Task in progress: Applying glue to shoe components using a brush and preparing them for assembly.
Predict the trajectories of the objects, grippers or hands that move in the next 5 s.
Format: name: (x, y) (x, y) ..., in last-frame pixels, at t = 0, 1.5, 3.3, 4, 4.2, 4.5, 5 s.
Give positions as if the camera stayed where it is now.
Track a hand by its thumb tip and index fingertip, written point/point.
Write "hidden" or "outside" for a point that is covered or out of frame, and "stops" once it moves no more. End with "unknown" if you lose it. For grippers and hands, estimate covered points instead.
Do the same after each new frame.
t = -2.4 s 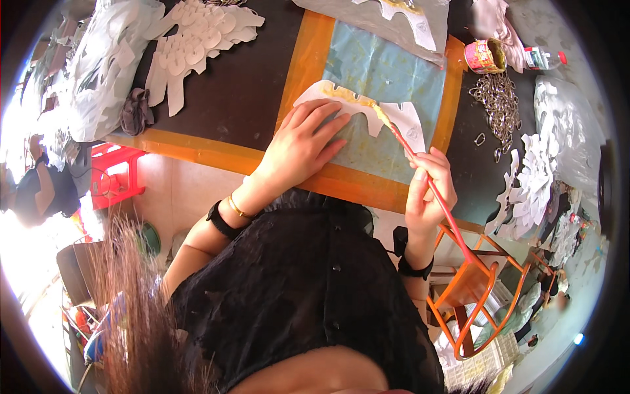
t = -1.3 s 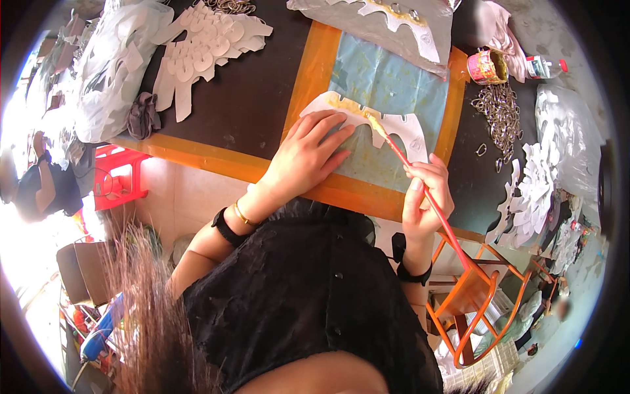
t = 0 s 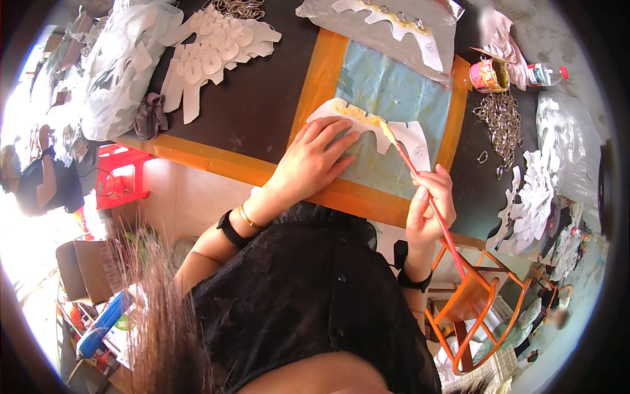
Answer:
red-handled glue brush: (425, 191) (414, 198) (421, 204) (425, 197) (426, 199) stops
left hand: (349, 158)/(359, 135) (347, 158)/(356, 135) (346, 156)/(357, 134) (344, 156)/(357, 139) (367, 177)/(381, 156) (370, 177)/(385, 148) unknown
right hand: (418, 185)/(417, 179) (410, 195)/(409, 188) (416, 199)/(416, 193) stops

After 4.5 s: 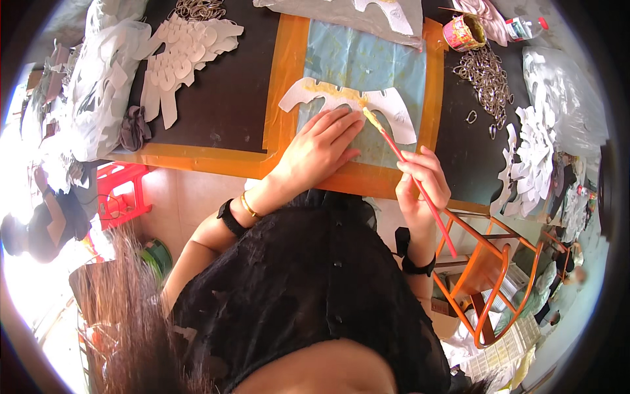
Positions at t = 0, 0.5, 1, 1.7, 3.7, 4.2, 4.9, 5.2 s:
red-handled glue brush: (413, 177) (413, 172) (422, 168) (418, 167) (429, 168) (429, 165) (433, 171) (442, 173)
right hand: (406, 170)/(403, 164) (405, 165)/(403, 159) (415, 164)/(413, 158) (411, 162)/(410, 156) (420, 162)/(420, 154) (419, 160)/(418, 154) (422, 166)/(422, 158) (440, 169)/(439, 164)

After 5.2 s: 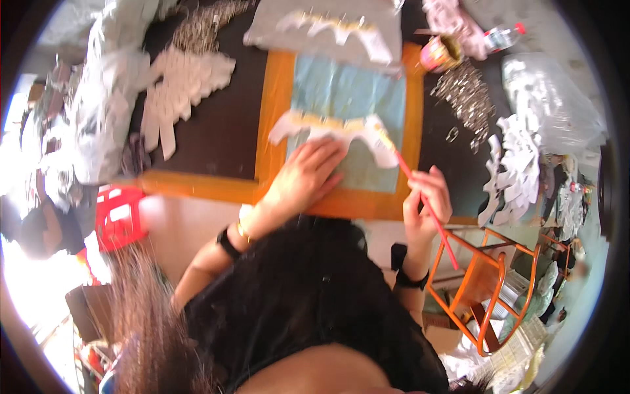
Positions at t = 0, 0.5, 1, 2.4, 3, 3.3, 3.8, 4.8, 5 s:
red-handled glue brush: (418, 190) (434, 149) (433, 162) (425, 157) (427, 156) (425, 155) (425, 154) (493, 155) (517, 104)
left hand: (338, 176)/(344, 150) (333, 177)/(339, 158) (69, 235)/(58, 218) (175, 272)/(166, 268) (347, 202)/(363, 188) (341, 183)/(353, 172) (335, 181)/(342, 175) (337, 202)/(325, 200) (332, 191)/(318, 194)
right hand: (416, 186)/(414, 183) (449, 159)/(443, 149) (447, 173)/(438, 163) (441, 167)/(432, 159) (439, 168)/(432, 159) (438, 171)/(431, 159) (437, 167)/(431, 157) (506, 167)/(499, 154) (510, 92)/(506, 89)

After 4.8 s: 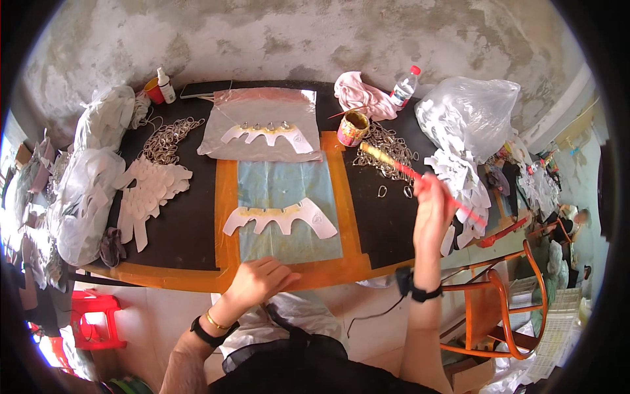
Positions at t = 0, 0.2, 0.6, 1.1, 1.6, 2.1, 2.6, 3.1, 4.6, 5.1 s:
red-handled glue brush: (421, 181) (425, 128) (390, 114) (398, 137) (388, 140) (388, 141) (390, 140) (391, 136) (401, 124) (401, 126)
left hand: (295, 277)/(283, 277) (288, 268)/(276, 272) (287, 264)/(272, 271) (288, 266)/(272, 274) (288, 265)/(273, 273) (290, 265)/(276, 272) (288, 265)/(273, 273) (289, 265)/(274, 272) (288, 265)/(274, 271) (294, 264)/(278, 272)
right hand: (437, 184)/(426, 177) (415, 121)/(412, 122) (379, 113)/(379, 116) (405, 135)/(399, 134) (400, 147)/(397, 144) (400, 151)/(401, 145) (401, 146)/(397, 146) (403, 143)/(400, 143) (411, 132)/(408, 129) (416, 136)/(409, 132)

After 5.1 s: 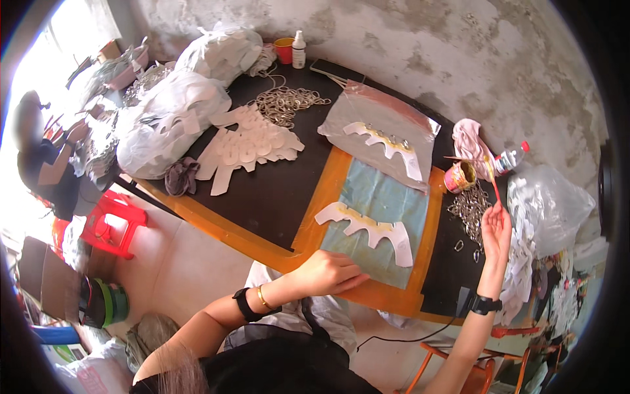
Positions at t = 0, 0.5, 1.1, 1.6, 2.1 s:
red-handled glue brush: (496, 193) (502, 187) (486, 200) (488, 203) (490, 198)
red cup with yellow inside: (285, 50) (285, 50) (285, 50) (284, 50) (268, 35)
left hand: (364, 276)/(346, 277) (365, 277)/(346, 278) (349, 282)/(350, 275) (278, 66)/(278, 62) (272, 50)/(270, 48)

